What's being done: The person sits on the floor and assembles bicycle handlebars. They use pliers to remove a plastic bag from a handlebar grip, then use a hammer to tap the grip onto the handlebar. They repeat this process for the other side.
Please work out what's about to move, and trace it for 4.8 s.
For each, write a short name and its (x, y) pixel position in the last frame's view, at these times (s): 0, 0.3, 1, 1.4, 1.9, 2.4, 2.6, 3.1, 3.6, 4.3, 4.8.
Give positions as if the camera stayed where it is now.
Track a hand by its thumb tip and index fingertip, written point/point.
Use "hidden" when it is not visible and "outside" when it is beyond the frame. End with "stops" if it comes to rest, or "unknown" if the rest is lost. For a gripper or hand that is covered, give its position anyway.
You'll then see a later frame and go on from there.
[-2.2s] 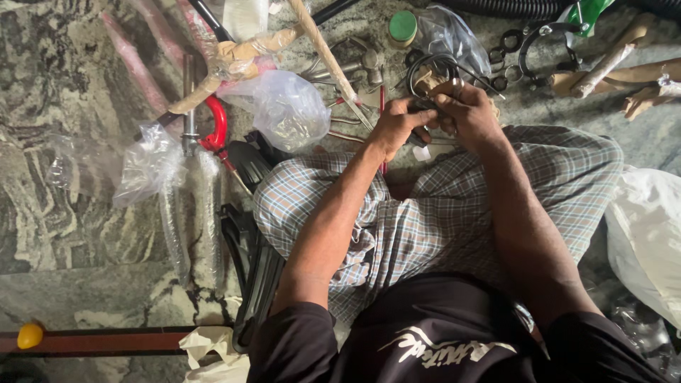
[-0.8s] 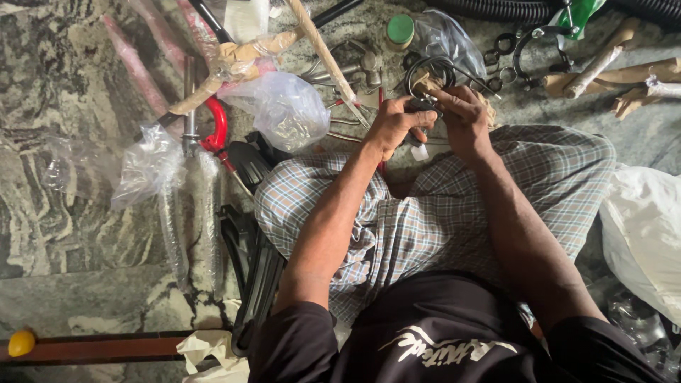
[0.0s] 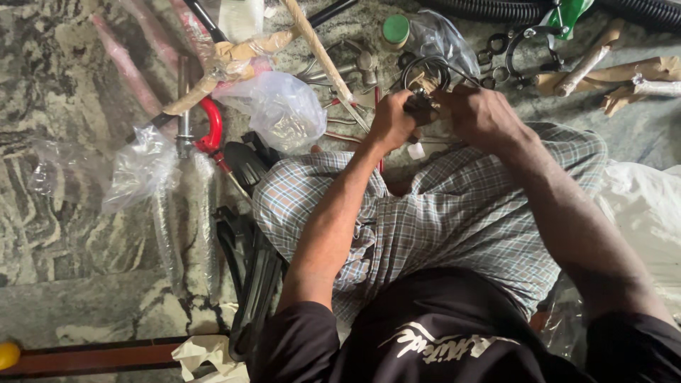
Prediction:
black brake caliper: (420, 105) (422, 107) (420, 96) (419, 98) (423, 102) (423, 89) (423, 91) (419, 98) (418, 81) (434, 87) (532, 48)
small steel wrench: hidden hidden (435, 93) (434, 97) (438, 92) (442, 87) (436, 88) (432, 98) (440, 95) (449, 92) (528, 66)
left hand: (434, 114)/(424, 109) (437, 116)/(422, 112) (437, 105)/(432, 95) (440, 113)/(435, 100) (443, 121)/(429, 103) (446, 109)/(430, 98) (445, 112)/(433, 91) (445, 117)/(426, 97) (438, 114)/(413, 89) (404, 82)/(418, 78) (386, 80)/(387, 81)
right hand: (457, 109)/(428, 88) (459, 113)/(438, 105) (450, 107)/(443, 91) (445, 111)/(435, 90) (449, 118)/(433, 102) (462, 89)/(451, 72) (446, 103)/(438, 82) (445, 115)/(426, 85) (440, 110)/(430, 101) (442, 96)/(437, 94) (515, 61)/(514, 55)

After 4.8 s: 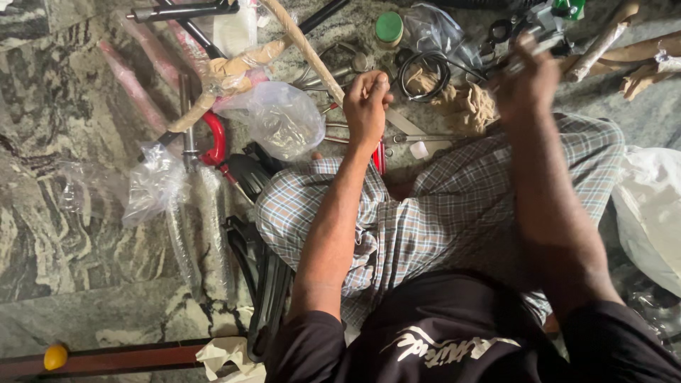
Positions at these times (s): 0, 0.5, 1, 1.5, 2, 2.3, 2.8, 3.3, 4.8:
black brake caliper: (532, 37) (564, 31) (624, 45) stops
small steel wrench: (534, 51) (568, 59) (467, 29) (466, 66) (453, 80) (466, 69) (431, 117) (402, 157) (402, 157)
small clear plastic bag: (439, 32) (439, 32) (432, 29) (397, 50) (413, 112) (409, 106) (400, 106) (360, 94) (414, 148)
red-handled screwdriver: (379, 154) (379, 154) (379, 154) (379, 154) (379, 154) (379, 154) (379, 154) (379, 154) (499, 34)
left hand: (382, 78)/(384, 78) (399, 82)/(397, 82) (403, 84)/(399, 85) (371, 65)/(380, 58) (410, 102)/(417, 91) (393, 82)/(399, 79) (404, 84)/(402, 74) (347, 65)/(344, 64) (402, 104)/(398, 96)
right hand: (520, 46)/(519, 40) (581, 43)/(565, 35) (462, 39)/(470, 34) (454, 77)/(454, 82) (435, 90)/(440, 75) (447, 78)/(444, 75) (426, 120)/(418, 111) (423, 106)/(423, 105) (494, 41)/(487, 41)

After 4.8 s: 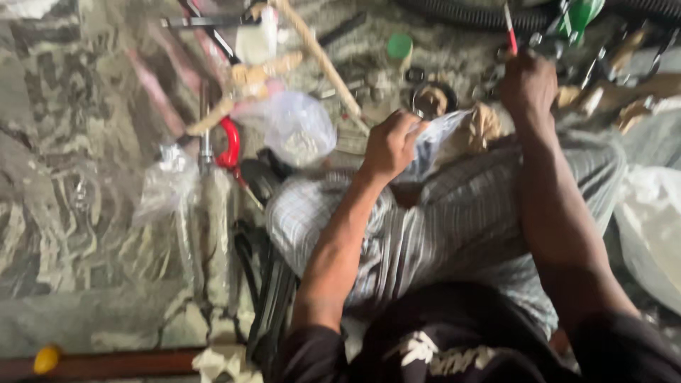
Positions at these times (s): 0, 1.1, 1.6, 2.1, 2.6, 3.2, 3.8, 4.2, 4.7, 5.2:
small clear plastic bag: (431, 141) (396, 110) (407, 86) (397, 102) (408, 100) (406, 95) (403, 111) (410, 89) (407, 77) (403, 113)
red-handled screwdriver: (513, 43) (404, 98) (442, 137) stops
left hand: (413, 107)/(410, 99) (374, 69)/(369, 78) (388, 75)/(387, 72) (387, 78)/(380, 89) (406, 106)/(400, 99) (376, 76)/(369, 76) (395, 81)/(389, 84) (410, 91)/(400, 75) (406, 92)/(394, 72) (401, 82)/(388, 69)
right hand: (500, 56)/(494, 56) (411, 98)/(418, 98) (393, 110)/(396, 101) (394, 118)/(397, 117) (388, 138)/(398, 134) (392, 140)/(404, 138) (408, 139)/(417, 135) (400, 118)/(408, 82) (410, 106)/(413, 80) (429, 112)/(422, 105)

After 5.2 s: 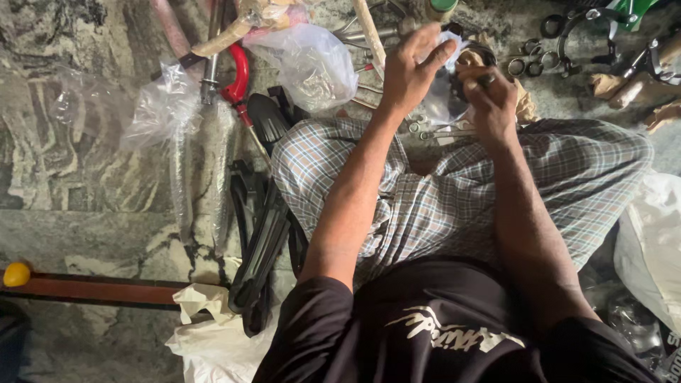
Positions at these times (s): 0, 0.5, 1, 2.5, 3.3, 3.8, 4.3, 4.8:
small clear plastic bag: (443, 80) (440, 89) (407, 76) (57, 204) stops
black brake lever: hidden hidden hidden (464, 81) (447, 70) (424, 27) (439, 77) (438, 93)
black brake lever: (460, 94) (467, 89) (451, 85) (469, 62) (474, 75) (613, 71) (502, 60) (504, 56)
left hand: (449, 43)/(434, 27) (441, 33)/(429, 33) (400, 19)/(392, 33) (451, 69)/(446, 71) (435, 86)/(427, 76) (393, 36)/(378, 43) (433, 84)/(426, 66) (428, 99)/(427, 75)
right hand: (471, 82)/(465, 74) (487, 78)/(470, 76) (460, 92)/(459, 88) (504, 76)/(493, 62) (470, 93)/(469, 84) (590, 69)/(604, 61) (499, 87)/(507, 46) (481, 86)/(497, 67)

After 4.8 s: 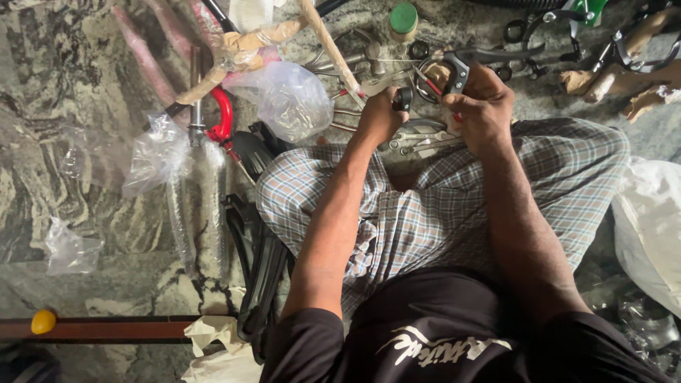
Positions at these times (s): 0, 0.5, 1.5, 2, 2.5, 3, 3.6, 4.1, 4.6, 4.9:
black brake lever: (466, 66) (454, 71) (429, 68) (425, 72) stops
paper-wrapped black handlebar: (327, 40) (313, 17) outside (411, 45) (293, 73) hidden (89, 122) hidden (315, 85) (268, 76)
brown paper sleeve: hidden hidden (371, 87) (438, 95) (409, 98) (389, 138) (374, 126) (381, 119) (390, 144) (400, 163)
left hand: (405, 113)/(401, 91) (328, 27)/(314, 33) (344, 11)/(345, 15) (388, 36)/(401, 35) (373, 26)/(374, 40) (310, 16)/(335, 40) (307, 18)/(334, 52) (339, 27)/(355, 56) (333, 31)/(352, 63) (331, 37)/(352, 69)
right hand: (444, 99)/(457, 78) (439, 99)/(443, 83) (428, 89)/(432, 75) (433, 121)/(432, 121) (411, 120)/(421, 98) (366, 136)/(368, 127) (374, 160)/(376, 144) (372, 124)/(384, 101) (375, 162)/(381, 144) (381, 178)/(381, 166)

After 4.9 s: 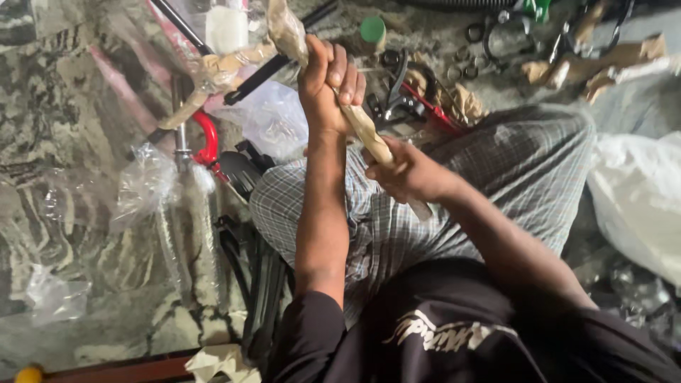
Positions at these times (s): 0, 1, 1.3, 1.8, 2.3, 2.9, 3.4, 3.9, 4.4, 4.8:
paper-wrapped black handlebar: (289, 34) (229, 66) (307, 22) (329, 38) (304, 10) (305, 16) (278, 26) (291, 31) (291, 54) (301, 45)
brown paper sleeve: (385, 160) (434, 166) (385, 152) stops
brown paper sleeve: hidden hidden hidden (437, 76) (383, 87) (387, 125) (379, 139) (390, 154) (388, 174) (407, 175)
left hand: (307, 44)/(331, 73) (231, 43)/(264, 63) (333, 40)/(318, 41) (294, 46)/(279, 18) (354, 33)/(348, 33) (335, 24)/(342, 53) (314, 27)/(321, 42) (323, 44)/(338, 42) (320, 58)/(331, 61) (331, 47)/(343, 55)
right hand: (369, 177)/(367, 165) (427, 188)/(427, 177) (455, 62)/(458, 33) (450, 104)/(445, 79) (385, 109)/(396, 99) (375, 145)/(365, 139) (366, 153)/(366, 142) (389, 177)/(371, 166) (361, 155)/(361, 150) (395, 176)/(387, 171)

